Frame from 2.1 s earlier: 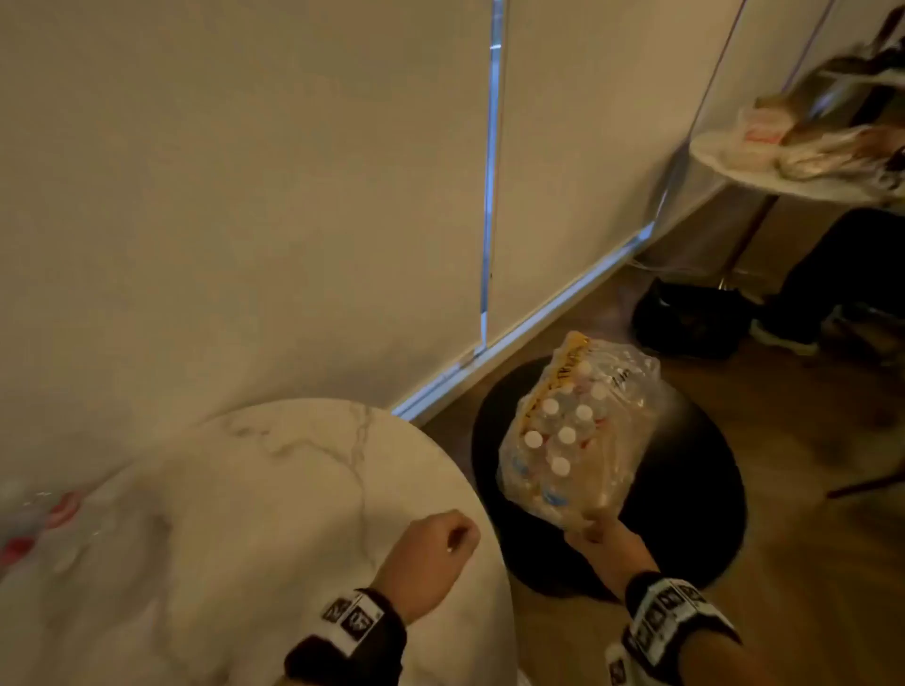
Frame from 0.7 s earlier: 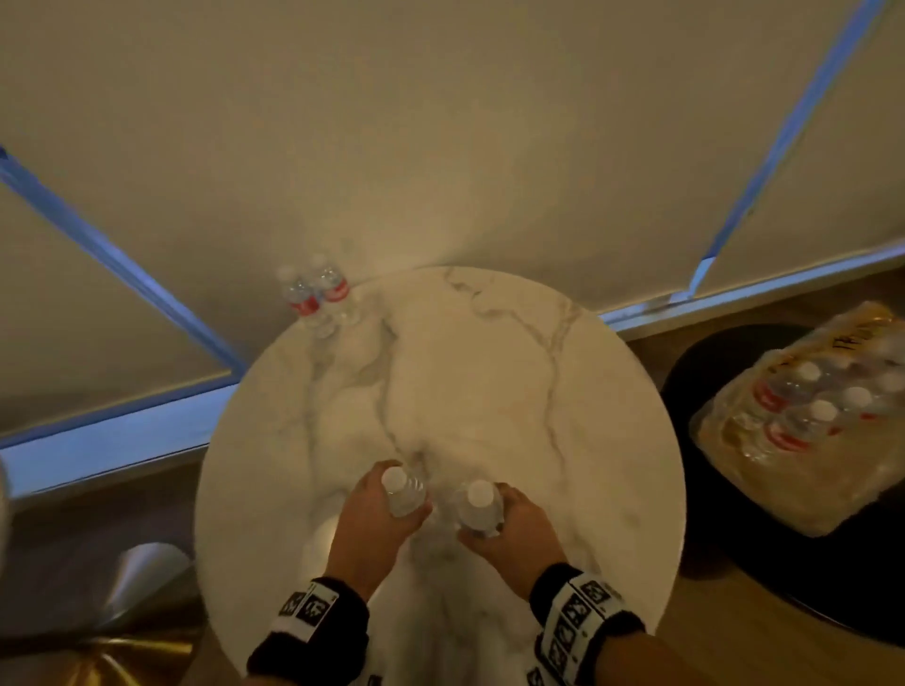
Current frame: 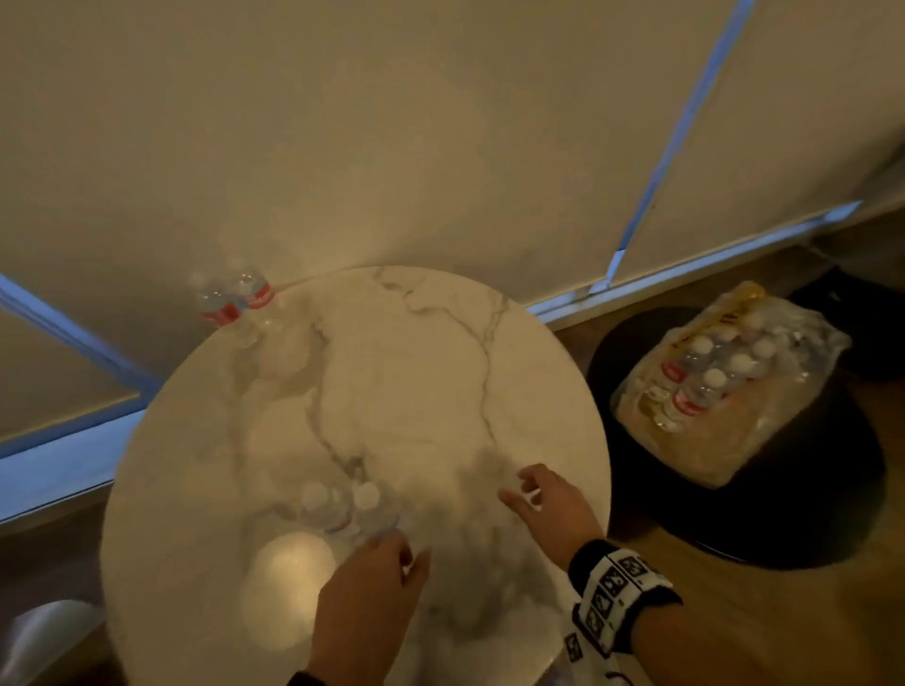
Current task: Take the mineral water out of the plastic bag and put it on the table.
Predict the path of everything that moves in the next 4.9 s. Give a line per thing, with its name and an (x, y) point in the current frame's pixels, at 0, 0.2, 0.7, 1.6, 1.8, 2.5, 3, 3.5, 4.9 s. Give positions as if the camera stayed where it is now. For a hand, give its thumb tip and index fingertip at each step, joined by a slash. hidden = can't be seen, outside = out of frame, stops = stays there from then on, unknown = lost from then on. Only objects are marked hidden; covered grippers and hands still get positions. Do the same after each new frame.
small water bottle: (683, 365) (683, 365) (685, 360) (686, 350) (620, 406) (341, 553) (340, 545) stops
small water bottle: (694, 399) (694, 399) (693, 402) (720, 398) (686, 424) (403, 542) (398, 535) stops
small water bottle: (718, 341) (718, 341) (718, 341) (718, 341) (718, 341) (718, 341) (718, 341) (718, 341) (502, 550)
small water bottle: (735, 373) (735, 373) (735, 373) (735, 373) (735, 373) (735, 373) (735, 373) (721, 377) (565, 532)
left hand: (434, 551)/(408, 572) (602, 464)/(580, 473) (701, 368)/(677, 343) (713, 365)/(685, 330) (650, 413)/(615, 381) (370, 564)/(334, 531) (431, 617)/(396, 590) (703, 376)/(692, 373) (540, 563)/(509, 521)
right hand: (499, 492)/(515, 478) (631, 431)/(643, 446) (673, 401)/(691, 410) (694, 412)/(705, 403) (662, 448)/(668, 434) (384, 573)/(413, 528) (522, 520)/(535, 508) (708, 375)/(719, 389) (551, 568)/(555, 517)

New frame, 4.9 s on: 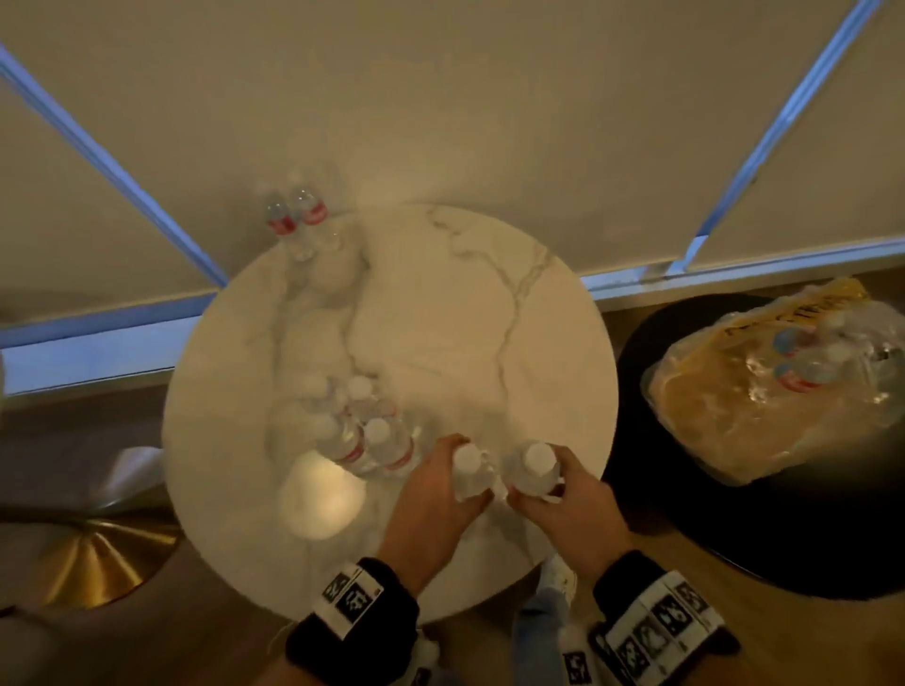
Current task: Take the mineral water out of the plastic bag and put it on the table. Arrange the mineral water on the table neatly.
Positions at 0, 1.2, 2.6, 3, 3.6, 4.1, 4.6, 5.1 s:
small water bottle: (320, 395) (320, 395) (320, 395) (320, 395) (320, 395) (320, 395) (320, 395) (334, 374)
small water bottle: (368, 400) (368, 400) (368, 400) (368, 400) (368, 400) (368, 400) (368, 400) (377, 362)
small water bottle: (471, 471) (355, 475) stops
small water bottle: (534, 471) hidden hidden (414, 471) stops
small water bottle: (802, 338) (802, 338) (787, 398) (670, 402) (486, 469) (473, 470) stops
small water bottle: (812, 369) (812, 369) (848, 421) (742, 428) (519, 444) (511, 448) stops
left hand: (500, 489)/(482, 446) (502, 453)/(477, 421) (784, 410)/(787, 388) (705, 416)/(684, 379) (495, 473)/(465, 428) (476, 439)/(444, 401) (321, 371)/(321, 354) (327, 366)/(338, 350)
right hand: (509, 495)/(528, 454) (593, 409)/(606, 408) (826, 427)/(862, 396) (723, 442)/(744, 401) (494, 468)/(506, 423) (552, 422)/(534, 391) (371, 351)/(366, 338) (362, 346)/(371, 333)

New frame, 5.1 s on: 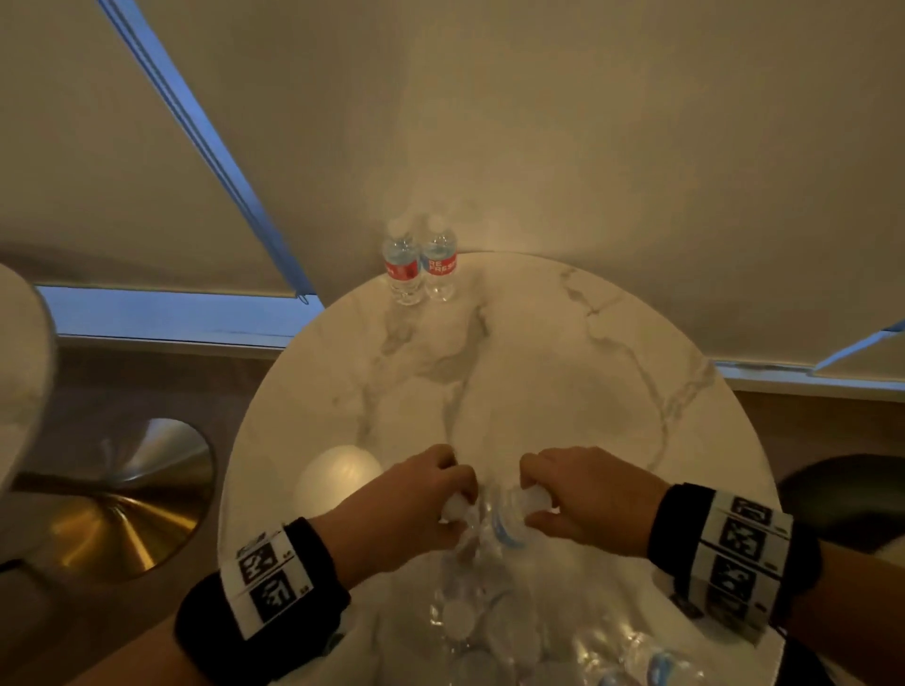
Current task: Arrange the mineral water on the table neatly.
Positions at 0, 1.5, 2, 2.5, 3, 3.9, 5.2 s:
small water bottle: (460, 521) (474, 264) stops
small water bottle: (516, 516) (509, 265) (518, 260) stops
small water bottle: (458, 615) (458, 615) (458, 615) (458, 615) (454, 599) (413, 297) (405, 290)
small water bottle: (512, 625) (512, 625) (512, 625) (512, 625) (514, 609) (452, 298) (449, 303)
left hand: (466, 533)/(477, 502) (479, 240)/(490, 206) (477, 355)/(481, 338) (495, 627)/(488, 585) (467, 633)/(466, 584) (412, 278)/(406, 261) (598, 575)/(588, 555)
right hand: (521, 519)/(528, 492) (503, 234)/(522, 230) (555, 313)/(580, 293) (553, 636)/(558, 594) (511, 644)/(512, 602) (449, 276)/(458, 263) outside/(750, 668)

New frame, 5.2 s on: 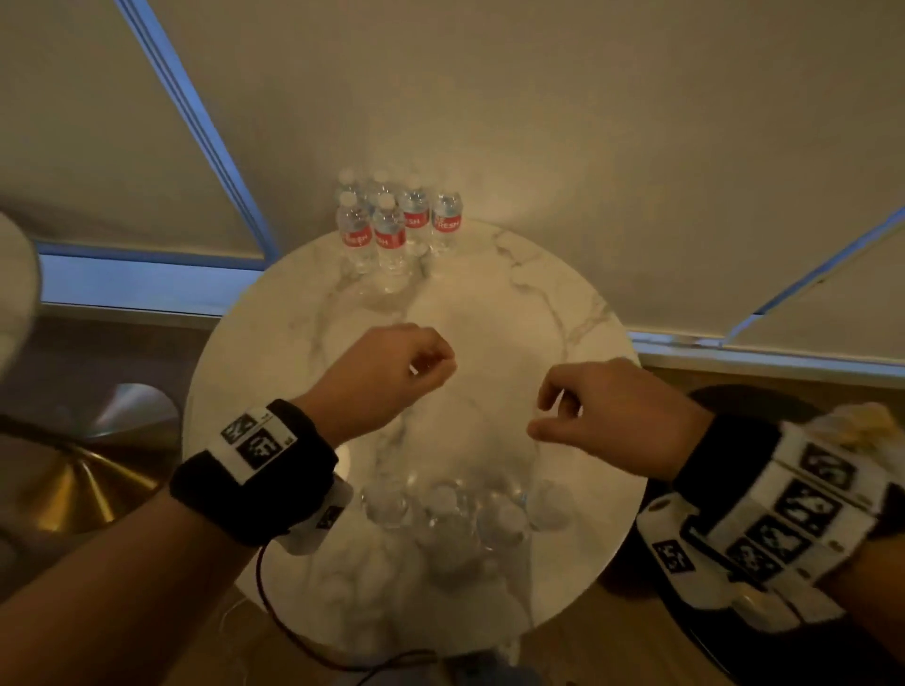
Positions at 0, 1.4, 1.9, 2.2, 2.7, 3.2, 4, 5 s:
small water bottle: (387, 502) (427, 257) (423, 249) (422, 249) (422, 238) stops
small water bottle: (445, 509) (459, 250) (450, 241) (451, 242) (453, 237) (453, 237) (453, 237) hidden
small water bottle: (501, 518) (501, 518) (501, 518) (501, 518) (501, 518) (392, 501) (495, 286) (485, 249)
small water bottle: (547, 505) (547, 505) (547, 505) (547, 505) (547, 505) (435, 505) (521, 259) (479, 182)
left hand: (452, 363)/(451, 360) (428, 223)/(434, 212) (412, 214)/(429, 210) (417, 212)/(432, 193) (403, 284)/(409, 277) (394, 527)/(406, 481) (500, 261)/(505, 248) (489, 210)/(490, 190)
right hand: (522, 423)/(540, 409) (452, 221)/(463, 210) (439, 208)/(452, 202) (437, 212)/(454, 201) (441, 297)/(461, 283) (432, 524)/(429, 492) (525, 253)/(529, 240) (479, 184)/(477, 179)

